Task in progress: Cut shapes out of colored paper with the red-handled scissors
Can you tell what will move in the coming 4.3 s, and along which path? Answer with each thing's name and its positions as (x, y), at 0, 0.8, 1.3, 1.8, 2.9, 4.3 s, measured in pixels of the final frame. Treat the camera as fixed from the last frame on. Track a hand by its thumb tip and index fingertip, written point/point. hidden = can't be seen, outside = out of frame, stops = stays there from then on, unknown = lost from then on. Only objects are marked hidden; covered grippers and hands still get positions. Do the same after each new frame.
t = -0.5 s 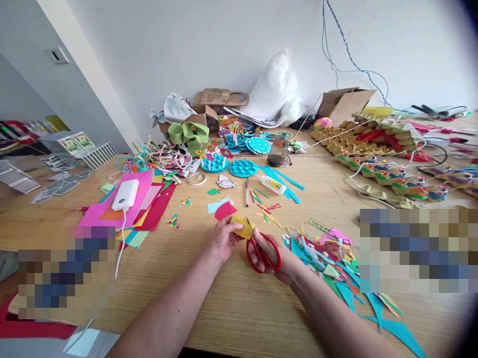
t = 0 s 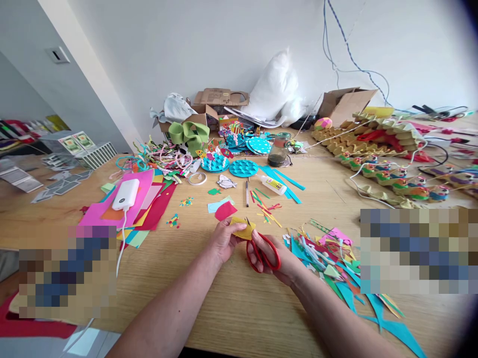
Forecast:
right hand: (252, 230)/(250, 254) (248, 232)/(250, 253) (248, 233)/(250, 252) (247, 233)/(250, 251) (247, 233)/(250, 252) (241, 241)/(249, 253)

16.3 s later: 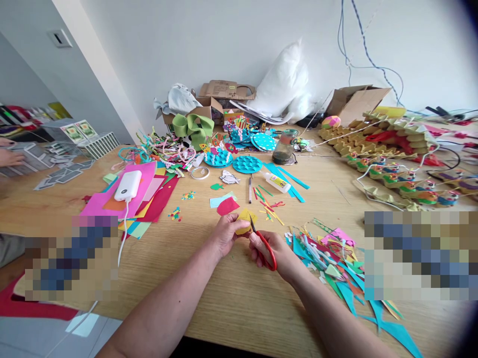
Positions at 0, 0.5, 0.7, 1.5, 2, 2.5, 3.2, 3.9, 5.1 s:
right hand: (245, 236)/(252, 250) (245, 236)/(254, 249) (245, 236)/(253, 250) (244, 238)/(253, 250) (244, 238)/(253, 250) (244, 239)/(254, 250) (249, 232)/(254, 249) (250, 231)/(253, 249) (252, 229)/(255, 252)

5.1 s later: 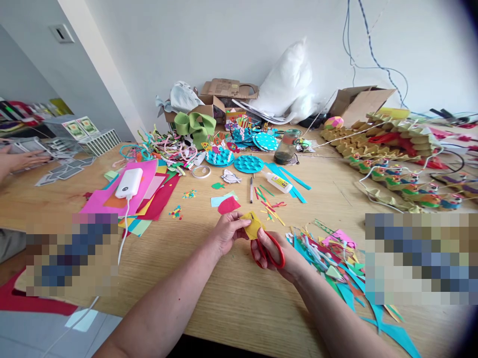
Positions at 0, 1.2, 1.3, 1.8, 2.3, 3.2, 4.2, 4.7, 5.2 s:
right hand: (254, 228)/(256, 252) (249, 240)/(255, 252) (248, 241)/(255, 251) (248, 240)/(254, 252) (248, 239)/(255, 251) (246, 243)/(253, 250) (245, 246)/(253, 250) stops

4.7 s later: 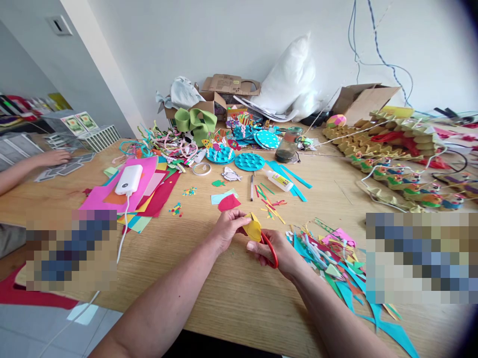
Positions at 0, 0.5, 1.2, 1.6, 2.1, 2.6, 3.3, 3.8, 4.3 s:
yellow paper piece: (252, 229) (251, 230) (252, 231) (252, 231) (251, 232) (252, 232) (249, 233) (249, 232) (241, 226)
right hand: (244, 246)/(254, 248) (244, 247)/(254, 249) (243, 249)/(255, 249) (243, 251)/(254, 248) (245, 249)/(255, 249) (246, 247)/(255, 248) (248, 238)/(255, 249) stops

